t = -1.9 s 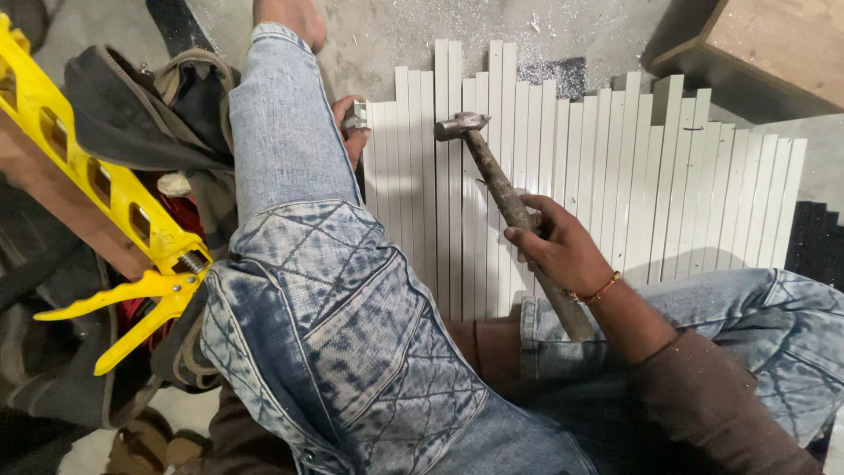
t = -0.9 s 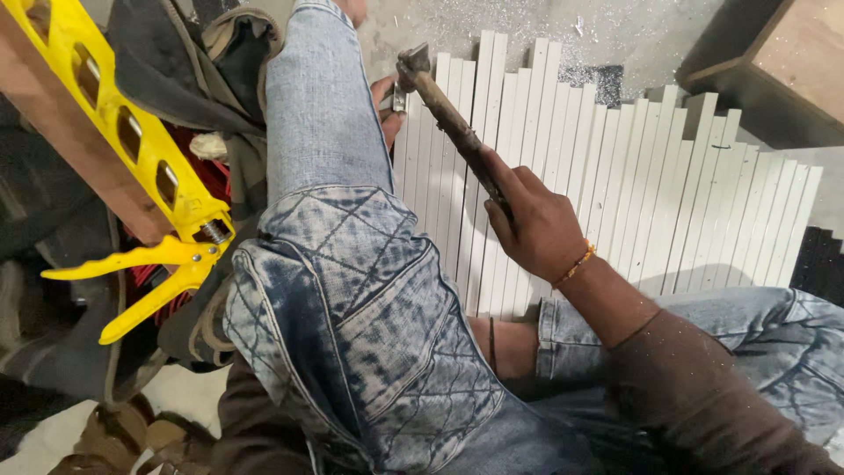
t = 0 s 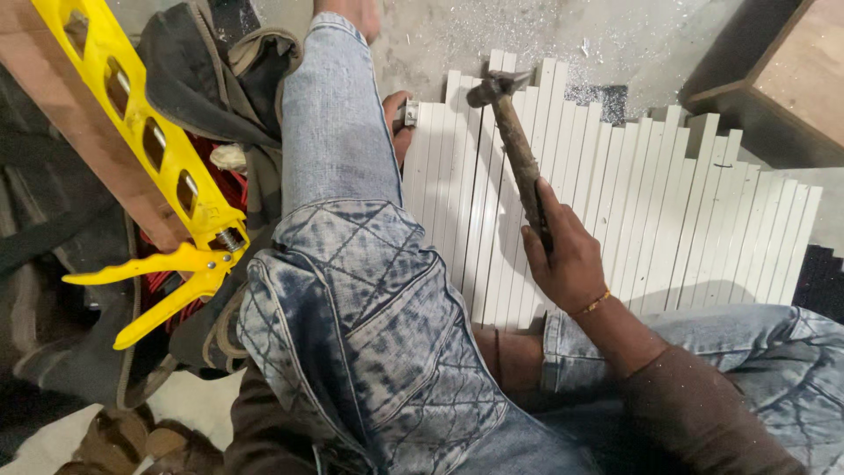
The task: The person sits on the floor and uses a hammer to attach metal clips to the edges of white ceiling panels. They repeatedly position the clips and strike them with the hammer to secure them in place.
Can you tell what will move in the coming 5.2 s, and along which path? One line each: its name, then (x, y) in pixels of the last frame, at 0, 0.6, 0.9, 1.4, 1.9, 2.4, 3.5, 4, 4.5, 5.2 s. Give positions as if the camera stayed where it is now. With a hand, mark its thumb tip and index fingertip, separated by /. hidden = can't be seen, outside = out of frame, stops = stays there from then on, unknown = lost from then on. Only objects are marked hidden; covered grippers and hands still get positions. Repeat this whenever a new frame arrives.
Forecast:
wooden-handled hammer: (524, 169) (551, 176) (555, 181) (559, 181) (554, 185) (533, 180) (558, 175) (568, 175) (555, 182) (503, 179)
small metal clip: (407, 115) (419, 102) (424, 113) (425, 116) (424, 116) (422, 115) (428, 118) (431, 116) (432, 117) (423, 119)
left hand: (415, 138)/(408, 100) (423, 123)/(408, 83) (426, 132)/(420, 95) (433, 136)/(433, 91) (434, 135)/(432, 99) (433, 135)/(430, 96) (438, 136)/(433, 97) (442, 137)/(441, 98) stops
right hand: (527, 230)/(546, 176) (544, 236)/(574, 181) (546, 239)/(575, 184) (549, 242)/(579, 188) (548, 243)/(577, 189) (534, 242)/(555, 183) (551, 238)/(580, 185) (556, 238)/(586, 185) (549, 242)/(576, 186) (521, 227)/(521, 178)

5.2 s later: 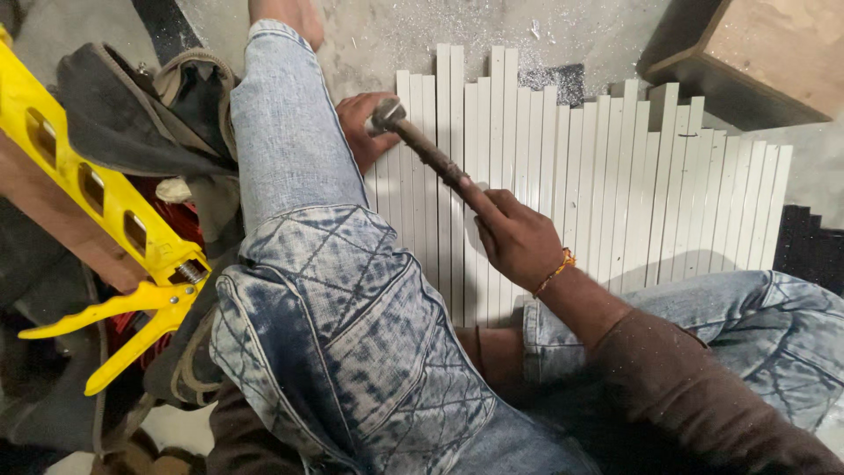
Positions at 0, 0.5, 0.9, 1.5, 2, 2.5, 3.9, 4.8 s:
wooden-handled hammer: (452, 177) (532, 165) (572, 157) (568, 151) (568, 153) (569, 159) (568, 158) (472, 139)
small metal clip: (374, 124) (390, 118) (390, 118) hidden hidden (398, 76) stops
left hand: (402, 139)/(395, 99) (375, 199)/(353, 148) (180, 399)/(176, 356) (384, 138)/(387, 101) (398, 103)/(393, 73) (398, 92)/(408, 54) (394, 102)/(389, 66) (398, 98)/(393, 66)
right hand: (479, 221)/(467, 175) (532, 230)/(552, 172) (559, 216)/(593, 152) (559, 203)/(589, 142) (553, 202)/(585, 140) (552, 202)/(586, 143) (553, 206)/(584, 147) (491, 202)/(490, 142)

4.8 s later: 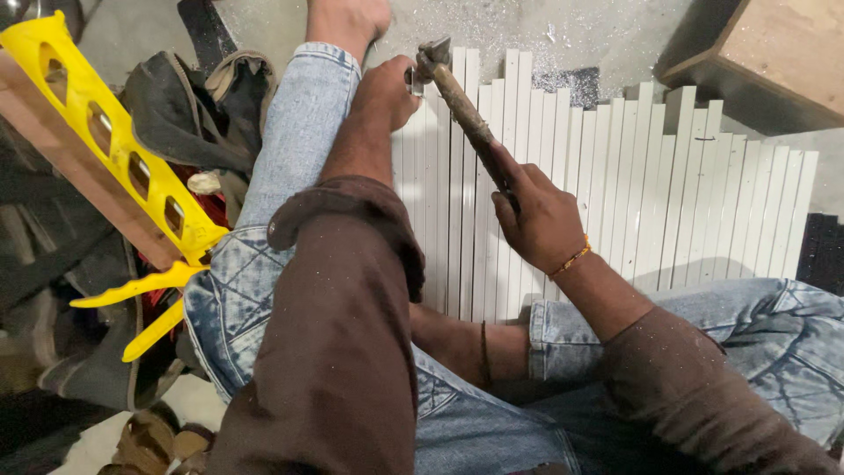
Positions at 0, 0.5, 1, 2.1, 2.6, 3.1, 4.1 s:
wooden-handled hammer: (481, 137) (472, 129) (540, 139) (550, 145) (549, 146) (540, 147) (500, 145)
left hand: (417, 100)/(414, 69) (415, 96)/(413, 67) (414, 90)/(414, 65) (427, 111)/(423, 69) (429, 112)/(433, 73) stops
right hand: (498, 199)/(498, 140) (488, 186)/(483, 135) (538, 201)/(557, 146) (538, 199)/(568, 141) (539, 200)/(566, 141) (535, 201)/(557, 145) (518, 203)/(513, 149)

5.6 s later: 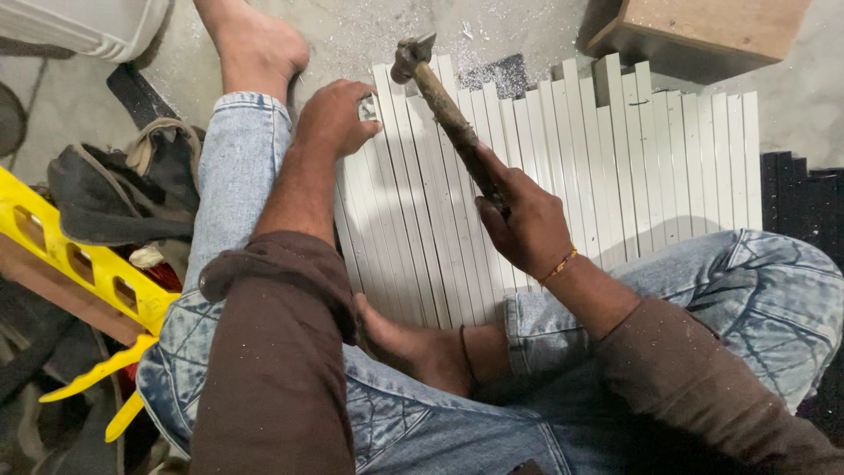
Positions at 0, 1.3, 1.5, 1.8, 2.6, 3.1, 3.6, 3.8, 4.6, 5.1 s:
wooden-handled hammer: (464, 140) (466, 140) (454, 144) (446, 145) (417, 148) (448, 136) (511, 124) (508, 128) (513, 133) (516, 133)
small metal clip: (368, 108) (369, 107) (371, 105) (372, 105) (375, 104) (375, 102) (371, 105) (370, 106) (368, 107) (363, 68)
left hand: (377, 129)/(372, 92) (379, 127)/(372, 91) (380, 128)/(373, 92) (383, 126)/(373, 90) (384, 123)/(371, 101) (384, 122)/(375, 91) (371, 125)/(363, 90) (372, 125)/(364, 90) (373, 118)/(358, 89) (374, 83)/(356, 48)
right hand: (481, 204)/(485, 141) (487, 200)/(484, 143) (481, 206)/(474, 149) (475, 205)/(466, 148) (454, 198)/(432, 147) (475, 197)/(463, 145) (515, 189)/(531, 126) (512, 189)/(527, 128) (511, 188)/(531, 125) (513, 188)/(534, 126)

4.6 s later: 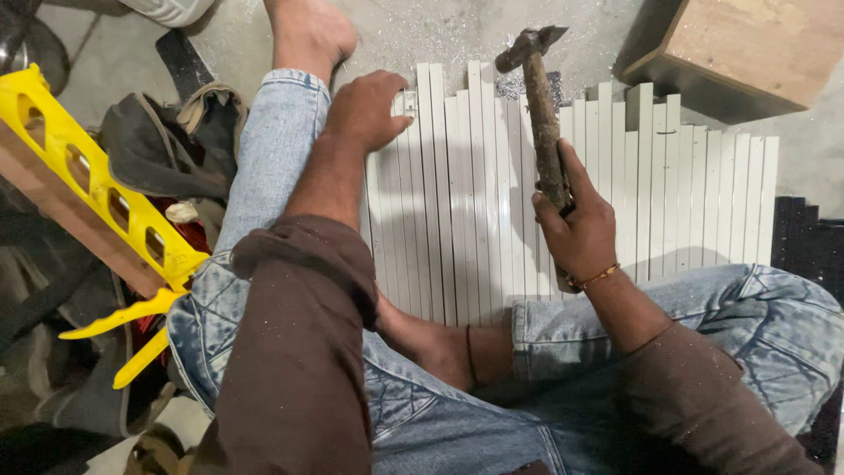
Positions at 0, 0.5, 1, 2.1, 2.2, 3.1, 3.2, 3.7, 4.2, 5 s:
wooden-handled hammer: (547, 145) (550, 145) (546, 144) (537, 145) (536, 146) (473, 112) (472, 118) (537, 128) (535, 132) (544, 123)
small metal clip: (406, 103) (406, 65) (412, 74) (412, 77) (412, 76) (419, 76) (419, 75) (410, 75) (431, 76) (431, 72)
left hand: (410, 114)/(399, 85) (415, 81)/(402, 46) (422, 95)/(415, 58) (421, 96)/(414, 63) (420, 96)/(413, 63) (423, 93)/(414, 58) (423, 93)/(415, 59) (424, 88)/(415, 53) (433, 92)/(426, 53) (438, 89)/(434, 52)
right hand: (538, 198)/(566, 139) (539, 197)/(568, 140) (537, 199)/(566, 141) (530, 204)/(557, 144) (530, 205)/(557, 145) (489, 173)/(484, 116) (489, 175)/(481, 122) (535, 193)/(557, 135) (531, 195)/(556, 135) (534, 188)/(564, 127)

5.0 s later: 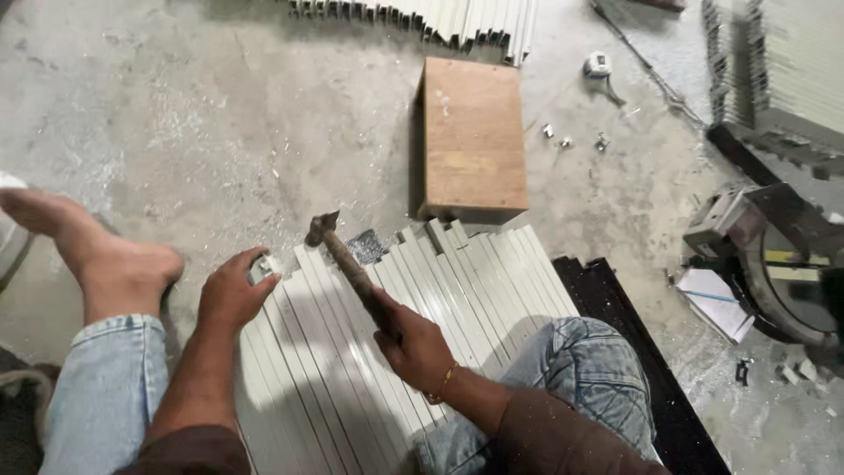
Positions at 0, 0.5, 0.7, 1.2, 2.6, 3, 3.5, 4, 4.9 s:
wooden-handled hammer: (363, 285) (368, 282) (367, 278) (370, 279) (319, 306) (370, 288) (394, 280) (391, 280) (361, 304)
small metal clip: (265, 267) (265, 265) (263, 267) (263, 270) (261, 269) (256, 259) (290, 289) (285, 290) (284, 292)
left hand: (276, 278)/(262, 250) (275, 278)/(264, 249) (274, 279)/(262, 251) (275, 281)/(263, 255) (280, 279)/(260, 248) (275, 264)/(258, 237) (304, 297)/(288, 271) (296, 303)/(285, 275) (298, 306)/(281, 269)
right hand: (378, 336)/(378, 283) (381, 330)/(382, 281) (382, 327)/(384, 277) (382, 328)/(383, 275) (357, 341)/(332, 304) (390, 343)/(389, 291) (401, 330)/(407, 277) (398, 334)/(405, 278) (389, 354)/(378, 304)

